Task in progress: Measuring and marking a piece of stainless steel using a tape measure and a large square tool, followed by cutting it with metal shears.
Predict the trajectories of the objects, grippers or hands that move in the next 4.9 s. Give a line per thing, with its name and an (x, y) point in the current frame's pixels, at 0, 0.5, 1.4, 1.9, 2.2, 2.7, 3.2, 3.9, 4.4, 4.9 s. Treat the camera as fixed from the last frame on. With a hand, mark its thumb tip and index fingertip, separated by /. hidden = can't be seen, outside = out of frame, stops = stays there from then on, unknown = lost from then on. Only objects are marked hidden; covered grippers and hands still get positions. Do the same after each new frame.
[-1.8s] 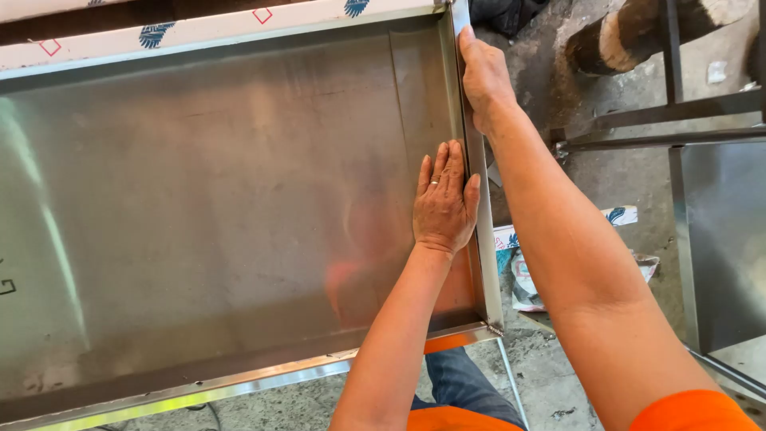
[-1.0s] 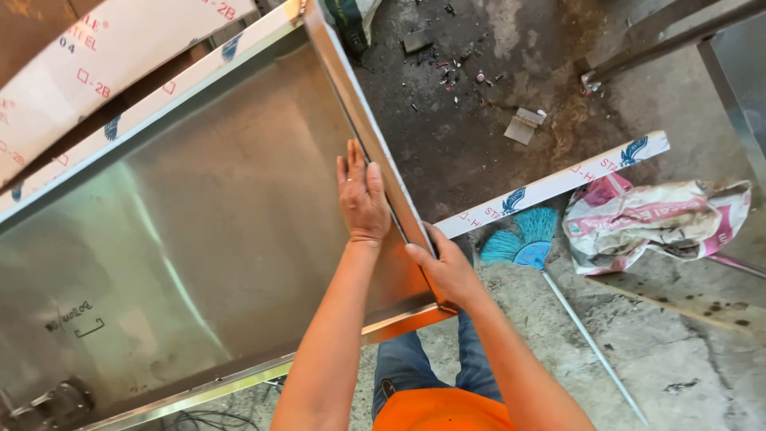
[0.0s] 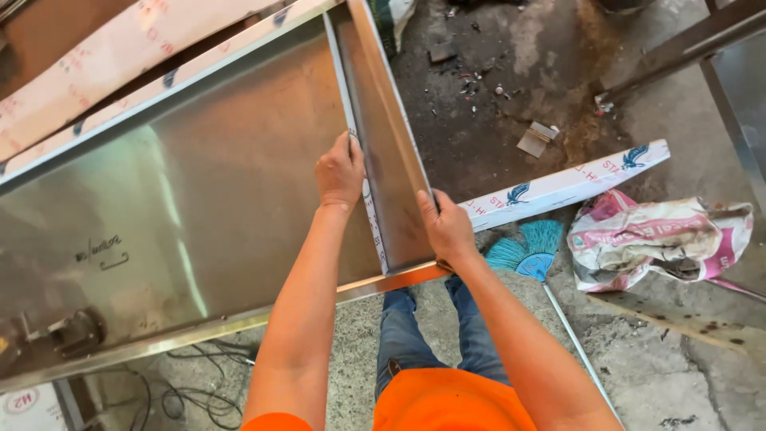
bent stainless steel angle strip: (365, 144) (279, 150) (236, 252) (192, 323) (197, 322) (195, 332) (197, 328) (200, 322) (222, 297) (234, 306)
left hand: (355, 141)/(353, 134) (270, 157)/(278, 149) (181, 261)/(218, 224) (181, 310)/(204, 274) (184, 311)/(217, 265) (174, 340)/(227, 271) (171, 337)/(219, 264) (190, 320)/(218, 264) (168, 320)/(229, 250) (182, 308)/(215, 272)
right hand: (420, 197)/(424, 194) (418, 187)/(424, 189) (412, 175)/(426, 187) (412, 169)/(426, 184) (413, 167)/(429, 182) (411, 167)/(428, 182) (410, 169)/(427, 182) (407, 167)/(424, 182) (408, 167)/(425, 182) (422, 181)/(428, 164)

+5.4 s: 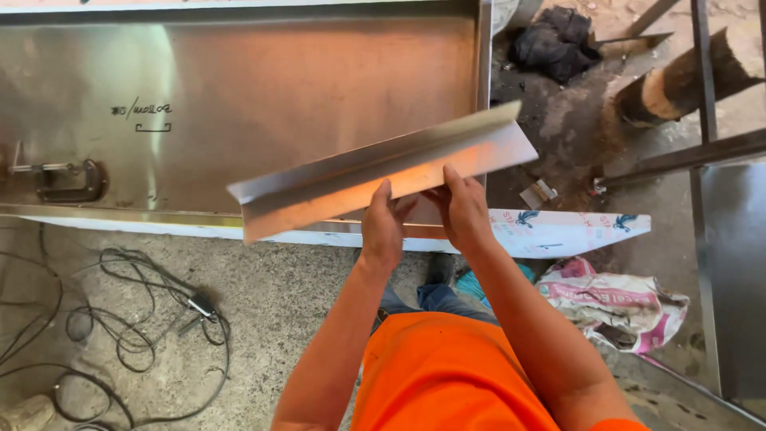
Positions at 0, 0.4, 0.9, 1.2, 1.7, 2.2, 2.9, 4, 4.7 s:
bent stainless steel angle strip: (385, 170) (426, 183) (453, 127) (463, 113) (452, 113) (457, 116) (462, 124) (462, 124) (478, 123)
left hand: (383, 183)/(400, 176) (394, 209)/(389, 198) (438, 130)/(432, 140) (443, 114)/(438, 125) (438, 120)/(432, 129) (451, 121)/(439, 106) (458, 134)/(432, 106) (456, 223)/(452, 182) (458, 194)/(451, 195)
right hand: (451, 169)/(433, 166) (453, 143)/(442, 146) (518, 199)/(509, 199) (537, 294)/(528, 297) (529, 307)/(521, 310) (517, 309)/(510, 313) (520, 282)/(515, 286) (517, 356)/(510, 359) (471, 383)/(464, 383)

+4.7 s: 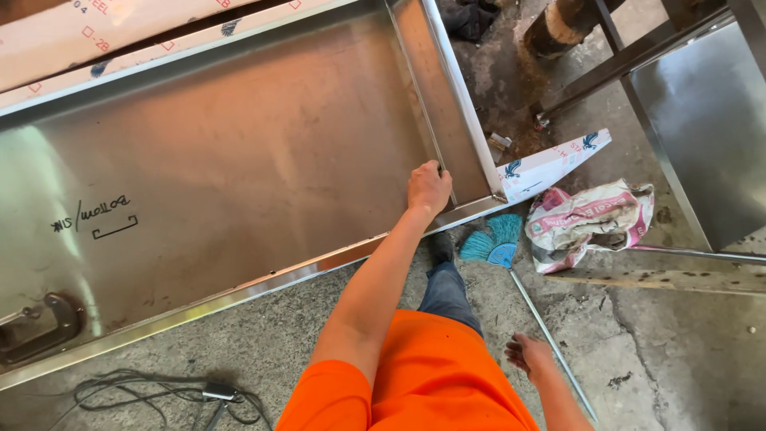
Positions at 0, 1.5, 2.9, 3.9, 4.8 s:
bent stainless steel angle strip: (438, 102) (431, 117) (434, 115) (429, 112) (422, 109)
left hand: (446, 171)/(440, 175) (431, 163)/(420, 176) (451, 187)/(443, 127) (447, 193)/(440, 124) (445, 192)/(437, 125)
right hand: (517, 333)/(511, 336) (519, 328)/(512, 330) (513, 248)/(509, 250) (467, 181)/(476, 182) (459, 170)/(471, 174)

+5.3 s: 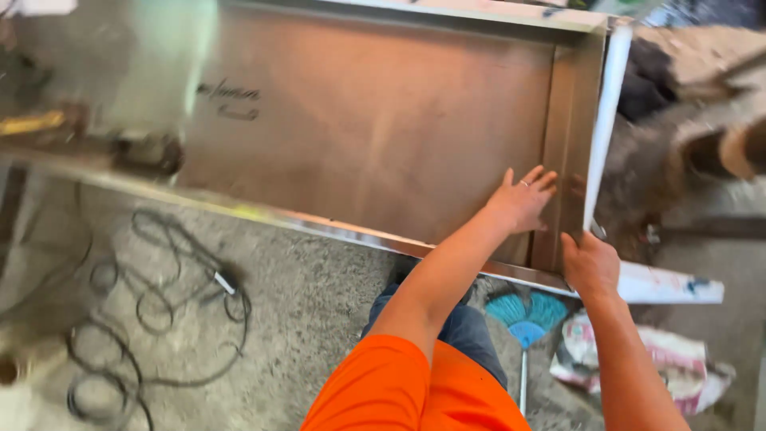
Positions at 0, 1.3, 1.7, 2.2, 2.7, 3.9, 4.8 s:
bent stainless steel angle strip: (565, 156) (364, 209) (386, 167) (338, 161) (338, 167) (239, 147) (334, 156)
left hand: (539, 231)/(550, 185) (270, 405)/(265, 406) (216, 375)/(214, 372) outside (88, 234)/(94, 235) (143, 221)/(149, 222) outside
right hand: (562, 236)/(572, 239) (409, 248)/(421, 245) (415, 203)/(411, 195) (363, 203)/(355, 193) (350, 196)/(361, 199) (263, 179)/(271, 179) (343, 191)/(367, 188)

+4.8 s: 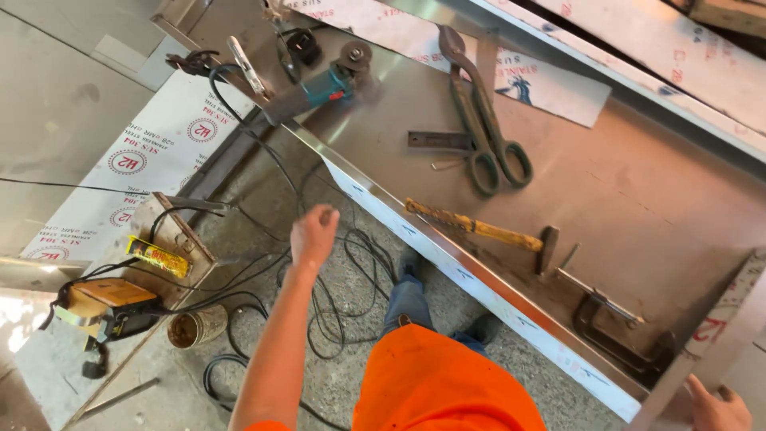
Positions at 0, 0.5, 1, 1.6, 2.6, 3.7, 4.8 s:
bent stainless steel angle strip: (712, 335) hidden hidden outside (755, 345) outside outside
black tape measure with yellow blade: (303, 48) (339, 96) (331, 91) (329, 256) (466, 340) (550, 314) (616, 333)
small metal scriber: (446, 164) (446, 164) (446, 164) (511, 251) (623, 401) outside (758, 381)
left hand: (338, 214)/(331, 213) (352, 98)/(333, 71) (360, 78)/(342, 41) (362, 240)/(374, 218) (565, 385)/(554, 378) (677, 400)/(684, 386) outside

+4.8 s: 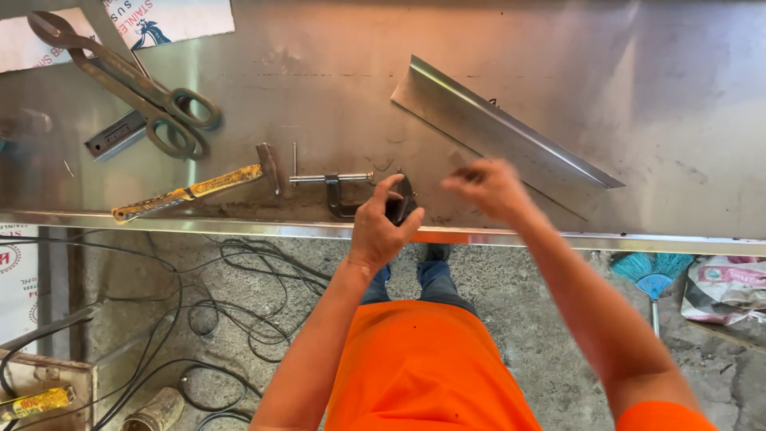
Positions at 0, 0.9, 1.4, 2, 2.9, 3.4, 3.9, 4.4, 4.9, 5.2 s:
bent stainless steel angle strip: (503, 141) (471, 140) (468, 144) (470, 146) (470, 146) (469, 145) (473, 138) stops
black tape measure with yellow blade: (400, 201) (318, 162) (327, 134) (341, 108) stops
small metal scriber: (464, 176) (453, 149) (450, 152) (451, 155) (448, 158) (445, 156) (442, 144) (379, 99) stops
left hand: (420, 211)/(401, 177) (332, 151)/(323, 158) (337, 125)/(322, 131) (358, 94)/(336, 104) stops
right hand: (454, 180)/(459, 176) (436, 153)/(447, 142) (435, 161)/(456, 136) (437, 163)/(459, 137) (438, 162)/(460, 139) (437, 161)/(458, 137) (440, 151)/(446, 132) (389, 104)/(384, 86) stops

